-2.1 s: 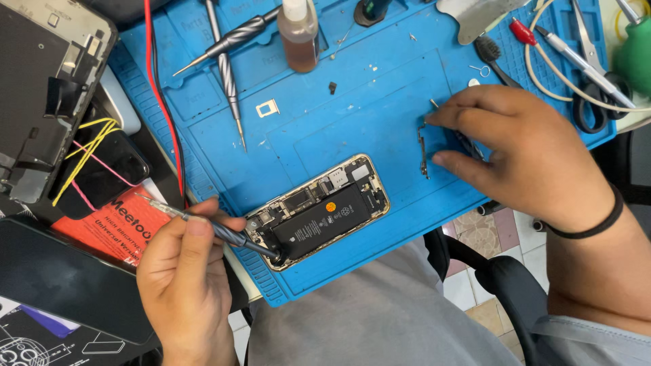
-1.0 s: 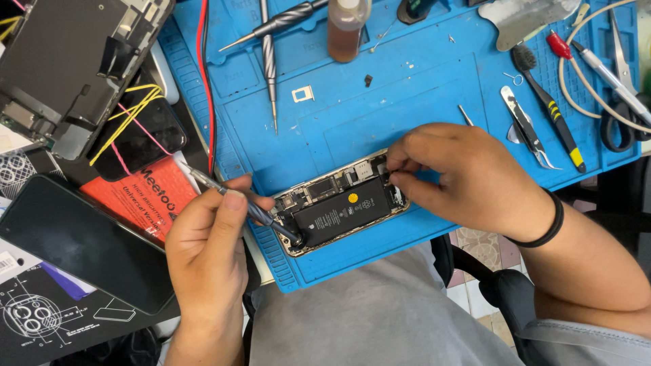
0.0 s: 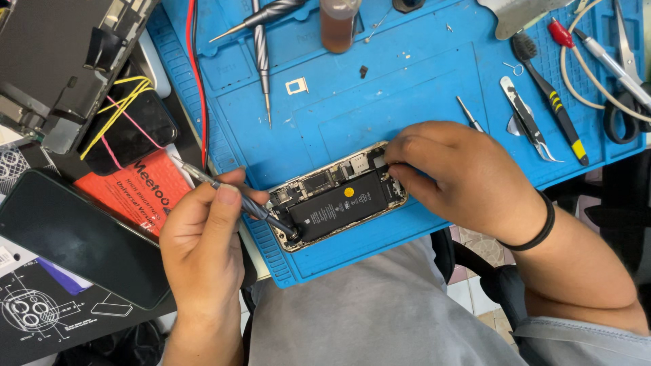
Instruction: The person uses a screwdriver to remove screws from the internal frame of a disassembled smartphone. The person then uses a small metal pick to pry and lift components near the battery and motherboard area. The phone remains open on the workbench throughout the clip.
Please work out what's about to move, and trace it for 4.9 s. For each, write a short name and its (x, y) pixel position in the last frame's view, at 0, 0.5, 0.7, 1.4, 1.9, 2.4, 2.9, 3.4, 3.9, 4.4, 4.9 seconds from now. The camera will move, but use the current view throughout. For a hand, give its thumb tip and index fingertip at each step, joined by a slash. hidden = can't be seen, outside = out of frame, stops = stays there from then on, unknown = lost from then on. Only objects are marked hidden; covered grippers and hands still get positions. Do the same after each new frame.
small thin metal bracket: (395, 185) (392, 183) (392, 183) (415, 190) (390, 192) (391, 192) (396, 188) (392, 177) (390, 171) (389, 170) (382, 171)
right hand: (393, 176)/(392, 161) (394, 175)/(392, 156) (395, 176)/(390, 152) (425, 194)/(425, 180) (403, 223)/(407, 213) (405, 228)/(421, 210) (404, 218)/(417, 209) (403, 212)/(403, 196) (400, 205)/(402, 187) (399, 204)/(398, 187) (394, 205)/(392, 186)

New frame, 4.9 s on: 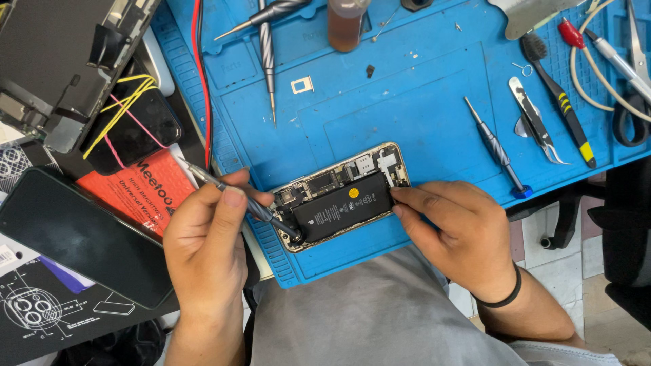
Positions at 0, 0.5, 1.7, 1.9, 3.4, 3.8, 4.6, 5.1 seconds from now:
small thin metal bracket: (388, 173) (386, 172) (393, 176) (392, 173) (395, 179) (395, 181) (427, 191) (421, 185)
right hand: (399, 208)/(398, 189) (397, 206)/(397, 188) (403, 202)/(403, 184) (405, 206)/(403, 189) (404, 208)/(412, 176) (406, 207)/(420, 173) (436, 203)/(442, 181) (436, 178)/(424, 165)

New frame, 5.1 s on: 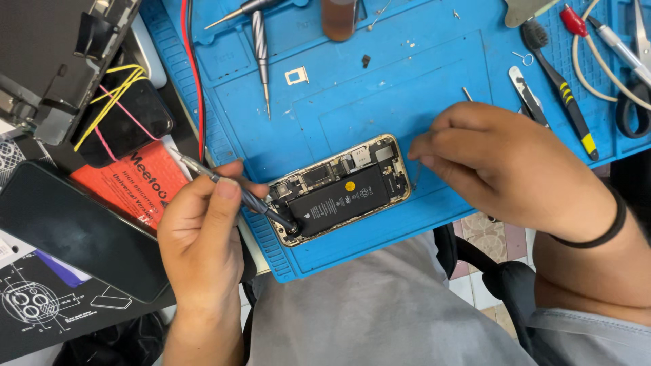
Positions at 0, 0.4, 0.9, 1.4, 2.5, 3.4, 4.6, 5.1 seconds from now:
small thin metal bracket: (417, 175) (397, 174) (391, 178) (391, 177) (392, 175) (412, 171) (390, 168) (388, 167)
right hand: (432, 168)/(419, 155) (400, 162)/(392, 153) (392, 165)/(380, 154) (382, 160)/(382, 154) (400, 162)/(392, 147) (419, 165)/(409, 141) (394, 171)/(397, 147) (390, 167)/(396, 138)

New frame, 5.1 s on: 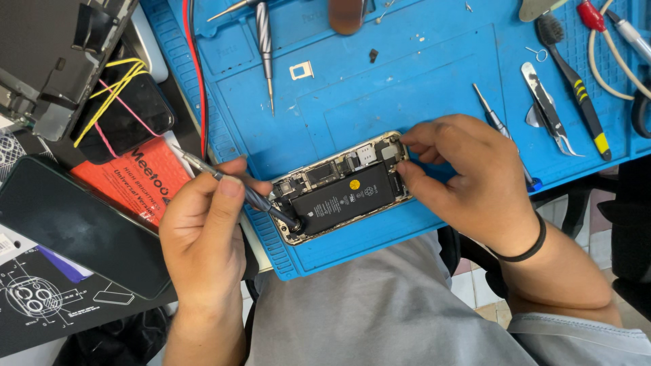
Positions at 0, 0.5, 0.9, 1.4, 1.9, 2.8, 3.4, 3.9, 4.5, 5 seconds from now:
gray spiral-grip screwdriver with black cap: (238, 186) (238, 185) (238, 190) (337, 246) (544, 153) (555, 142) (554, 139) (532, 172) (504, 196) (466, 194)
left hand: (229, 184)/(240, 167) (229, 184)/(240, 167) (230, 185)/(240, 168) (351, 258)/(353, 231) (404, 244)/(406, 186) (397, 246)/(417, 179) (397, 239)/(408, 164) (395, 238)/(403, 168) stops
right hand: (401, 167)/(409, 137) (405, 166)/(411, 136) (430, 166)/(438, 146) (368, 294)/(357, 249) (528, 201)/(517, 183) (541, 184)/(531, 172) (538, 182)/(533, 167) (551, 185)/(549, 165) (532, 225)/(528, 197) (486, 218)/(483, 197)

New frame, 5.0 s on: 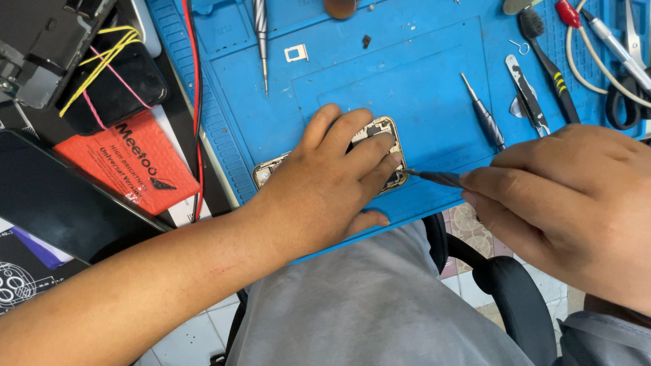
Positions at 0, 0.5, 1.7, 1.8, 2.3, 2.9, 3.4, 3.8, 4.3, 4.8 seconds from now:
gray spiral-grip screwdriver with black cap: (456, 181) (436, 179) (428, 174) (430, 174) (428, 174) (440, 171) (537, 173) (502, 187) (470, 174) (455, 178)
left hand: (383, 227)/(392, 158) (385, 228)/(395, 161) (389, 241)/(407, 174) (389, 242)/(407, 172) (392, 242)/(408, 173) (396, 244)/(407, 174) (388, 240)/(399, 169) (396, 246)/(406, 171) (383, 251)/(406, 169) (385, 249)/(407, 171)
right hand: (475, 204)/(473, 182) (456, 210)/(455, 184) (457, 201)/(470, 178) (452, 202)/(474, 178) (473, 189)/(468, 175) (490, 205)/(463, 172) (563, 195)/(579, 180) (539, 226)/(543, 189) (485, 196)/(491, 172) (455, 208)/(483, 188)

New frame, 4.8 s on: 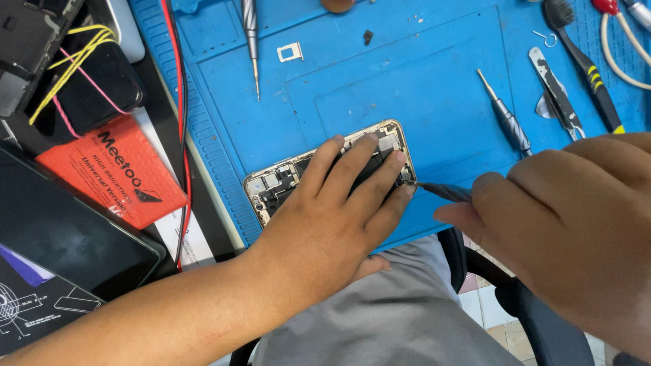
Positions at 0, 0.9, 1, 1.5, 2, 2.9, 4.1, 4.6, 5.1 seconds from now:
gray spiral-grip screwdriver with black cap: (458, 194) (424, 183) (429, 184) (455, 189) (452, 191) (412, 188) (439, 188) (465, 183) (478, 184)
left hand: (384, 268)/(407, 187) (381, 279)/(403, 187) (381, 277)/(399, 186) (375, 272)/(391, 170) (374, 270)/(390, 172) (379, 276)/(399, 192) (373, 281)/(400, 194) (374, 279)/(399, 192) (390, 281)/(401, 196)
right hand: (457, 227)/(488, 205) (478, 236)/(440, 177) (480, 237)/(440, 185) (480, 222)/(460, 193) (473, 218)/(464, 194) (480, 233)/(429, 173) (477, 225)/(451, 201) (484, 205)/(479, 190) (498, 217)/(495, 191)

